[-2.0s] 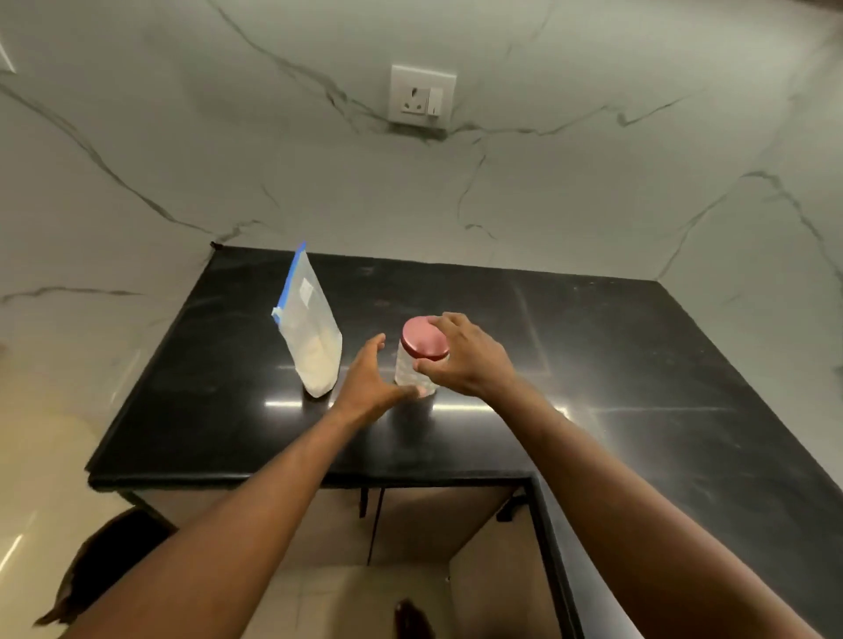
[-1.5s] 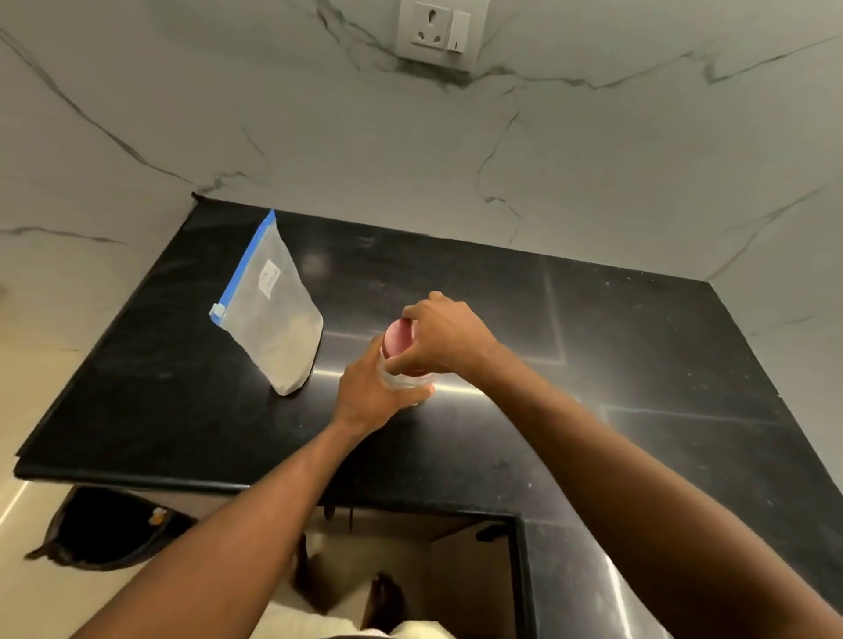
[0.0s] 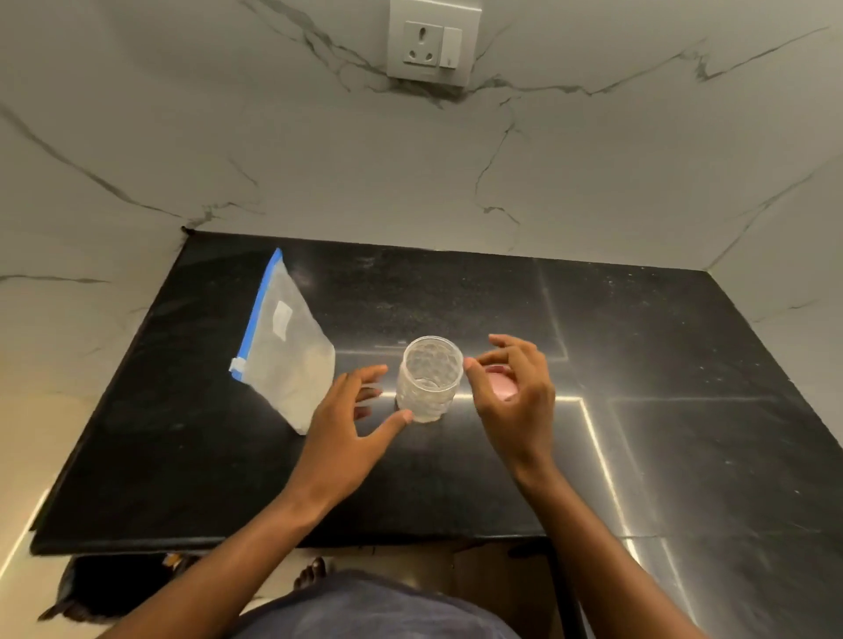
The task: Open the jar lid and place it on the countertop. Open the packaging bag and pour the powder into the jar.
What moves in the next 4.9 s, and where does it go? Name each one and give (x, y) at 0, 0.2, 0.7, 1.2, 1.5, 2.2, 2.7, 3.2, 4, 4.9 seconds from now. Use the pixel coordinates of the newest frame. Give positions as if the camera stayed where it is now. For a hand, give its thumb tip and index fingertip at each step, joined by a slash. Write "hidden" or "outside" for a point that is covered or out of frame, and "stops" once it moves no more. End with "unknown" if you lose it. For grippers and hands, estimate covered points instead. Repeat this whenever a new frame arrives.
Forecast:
translucent bag with blue zipper: (286, 345) (286, 345) (294, 372) (287, 360) (291, 356) (289, 363) (291, 364) (289, 364) (370, 246) (534, 292)
left hand: (412, 416)/(389, 367) (314, 410)/(305, 398) (247, 380)/(238, 372) (225, 383)/(224, 379) (228, 380)/(228, 377) (244, 326)/(253, 323) (253, 335)/(260, 331) (231, 308)/(236, 308) (385, 164)/(382, 193) (469, 241)/(480, 254)
right hand: (471, 365)/(480, 367) (357, 356)/(356, 344) (249, 357)/(211, 351) (272, 310)/(247, 304) (293, 266)/(280, 264) (257, 315)/(256, 324) (269, 321)/(269, 334) (294, 321)/(299, 337) (438, 262)/(432, 274) (650, 263)/(676, 258)

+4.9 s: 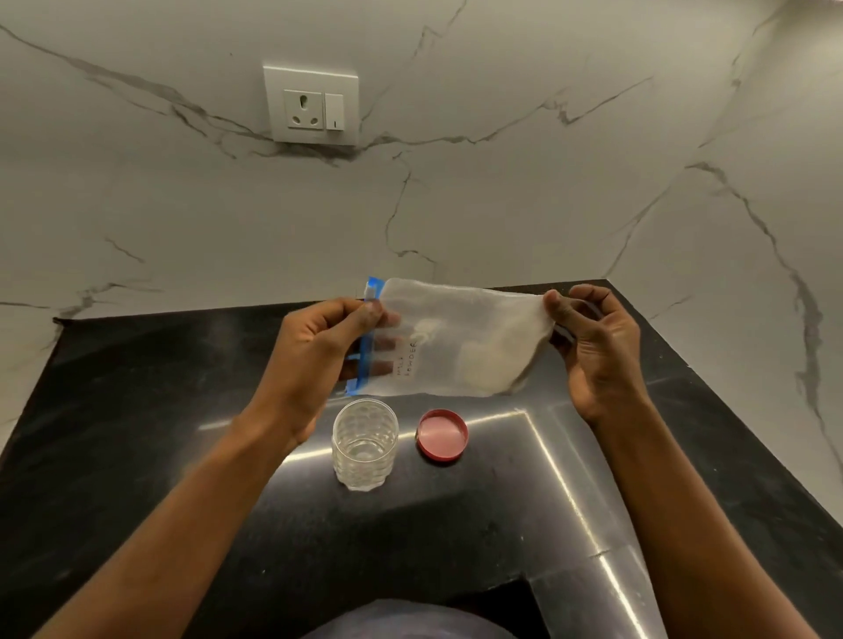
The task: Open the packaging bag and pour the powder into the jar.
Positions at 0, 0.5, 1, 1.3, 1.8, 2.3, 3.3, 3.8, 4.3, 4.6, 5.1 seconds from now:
translucent bag with blue zipper: (452, 339) (444, 372) (431, 374) (428, 373) (430, 368) (428, 372) (431, 366) (429, 370) (423, 377) (420, 383) (407, 389)
left hand: (372, 312)/(387, 320) (351, 366)/(360, 362) (334, 384)/(341, 374) (334, 386)/(341, 378) (336, 384)/(343, 374) (338, 390)/(341, 376) (335, 390)/(337, 377) (329, 391)/(335, 378) (329, 392)/(335, 379) (330, 396)/(336, 381) (325, 399)/(329, 385)
right hand: (547, 302)/(568, 294) (528, 324)/(546, 318) (499, 314)/(516, 305) (493, 305)/(511, 296) (497, 297)/(515, 289) (491, 299)/(508, 291) (484, 287)/(499, 277) (474, 291)/(487, 278) (469, 299)/(476, 287) (466, 301)/(472, 289) (455, 316)/(460, 309)

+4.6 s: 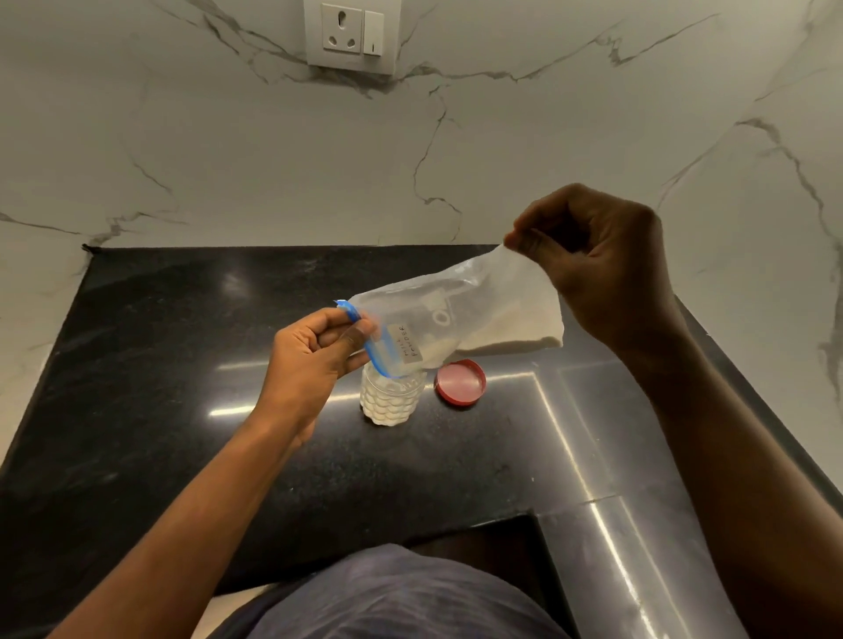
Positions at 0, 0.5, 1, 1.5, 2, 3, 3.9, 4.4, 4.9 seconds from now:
translucent bag with blue zipper: (457, 315) (443, 322) (447, 332) (456, 339) (451, 323) (439, 309) (443, 308) (441, 308) (434, 312)
left hand: (366, 325)/(370, 313) (359, 329)/(362, 317) (434, 302)/(422, 242) (501, 294)/(510, 290) (359, 307)/(330, 275) (371, 344)/(374, 312) (376, 347)/(382, 316) stops
right hand: (513, 232)/(520, 219) (499, 247)/(504, 240) (519, 259)/(527, 256) (495, 350)/(535, 288) (520, 322)/(520, 330) (503, 299)/(510, 296) (505, 293)/(514, 298) (505, 292)/(513, 295) (494, 293)/(505, 300)

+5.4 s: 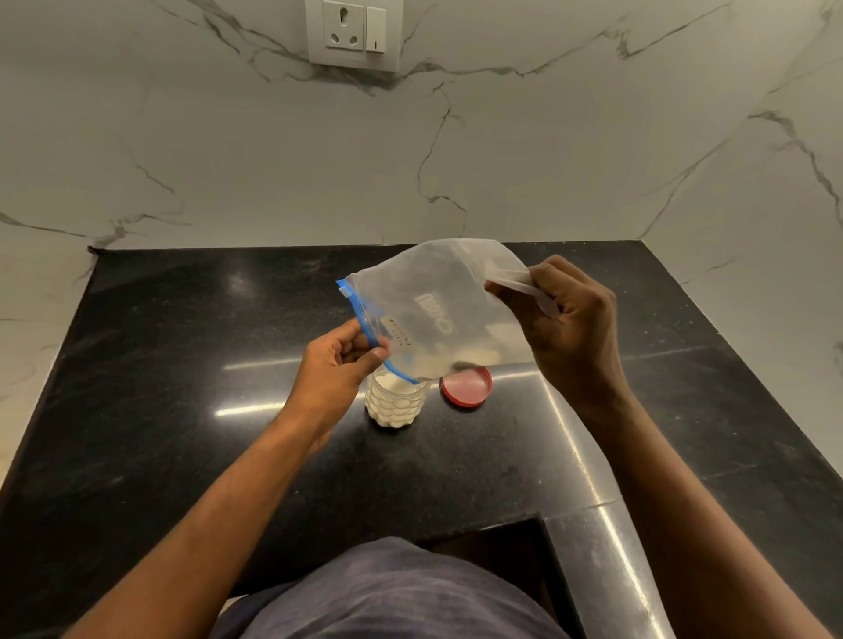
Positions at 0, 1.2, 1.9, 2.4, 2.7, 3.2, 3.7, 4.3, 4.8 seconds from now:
left hand: (381, 351)/(384, 321) (376, 351)/(373, 327) (373, 353)/(372, 329) (384, 355)/(385, 334) (380, 357)/(381, 332) (378, 356)/(377, 337) stops
right hand: (496, 283)/(511, 297) (518, 328)/(522, 311) (511, 321)/(513, 312) (515, 317)/(519, 304) (532, 309)/(538, 293) (509, 319)/(513, 304) (514, 307)/(517, 295) (475, 329)/(489, 283) (506, 309)/(502, 298)

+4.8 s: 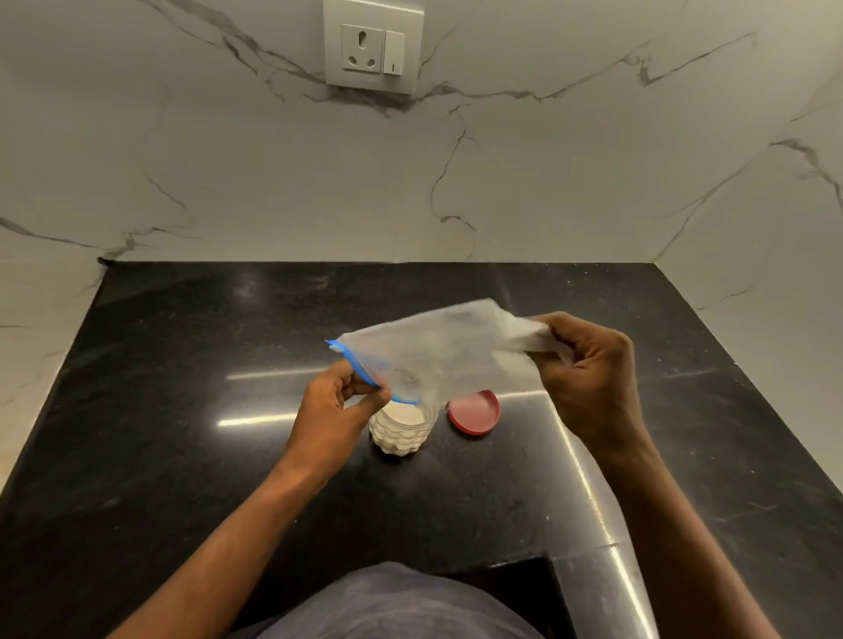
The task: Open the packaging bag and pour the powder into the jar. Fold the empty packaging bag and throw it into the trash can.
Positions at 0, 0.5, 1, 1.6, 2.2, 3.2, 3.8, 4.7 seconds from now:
translucent bag with blue zipper: (444, 352) (450, 347) (447, 352) (446, 347) (453, 354) (454, 380) (445, 380) (494, 377)
left hand: (388, 393)/(385, 368) (392, 389)/(391, 362) (382, 388)/(383, 362) (383, 384)/(381, 355) (389, 379)/(388, 361) (430, 340)/(442, 313) (455, 282)/(465, 282) (400, 312)/(410, 309)
right hand: (520, 344)/(516, 334) (507, 305)/(497, 295) (505, 312)/(519, 268) (526, 343)/(524, 330) (525, 351)/(524, 336) (480, 282)/(473, 271) (472, 287)/(463, 276) (536, 271)/(529, 267)

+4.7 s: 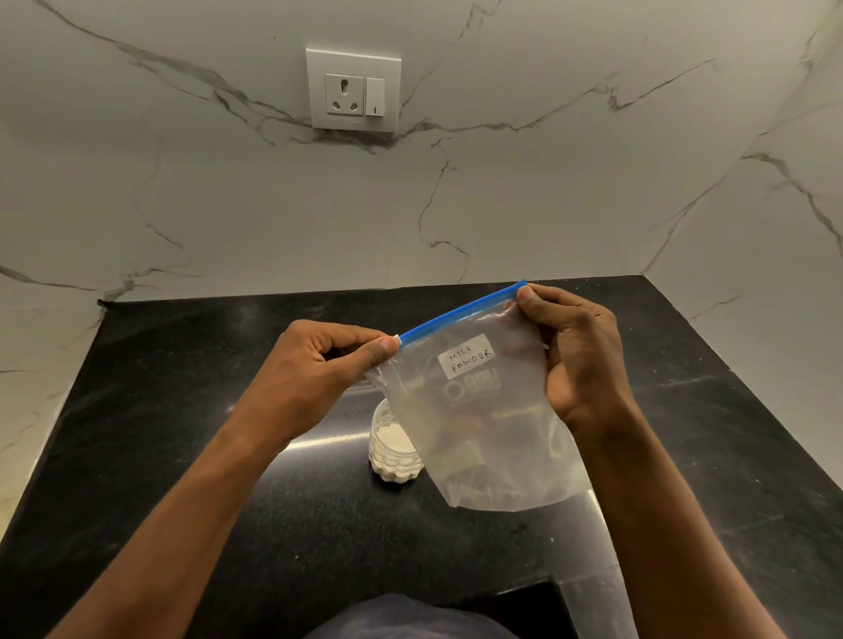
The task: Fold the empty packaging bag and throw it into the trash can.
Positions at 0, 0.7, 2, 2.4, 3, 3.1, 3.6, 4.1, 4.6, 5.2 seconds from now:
translucent bag with blue zipper: (483, 402) (416, 396) (442, 392) (431, 397) (400, 382) (402, 395) (413, 403) (419, 407) (405, 408) (259, 469)
left hand: (389, 344)/(399, 339) (391, 383)/(400, 359) (403, 397)/(416, 373) (417, 398)/(431, 378) (413, 381)/(434, 365) (395, 377)/(421, 366) (399, 405)/(414, 372) (405, 398)/(413, 400) (395, 412)/(394, 392) (190, 516)/(188, 504)
right hand: (519, 296)/(512, 293) (460, 393)/(455, 365) (464, 409)/(450, 374) (439, 391)/(451, 358) (419, 420)/(419, 355) (402, 438)/(408, 362) (438, 408)/(431, 373) (469, 406)/(444, 410) (420, 411)/(419, 396) (280, 462)/(287, 457)

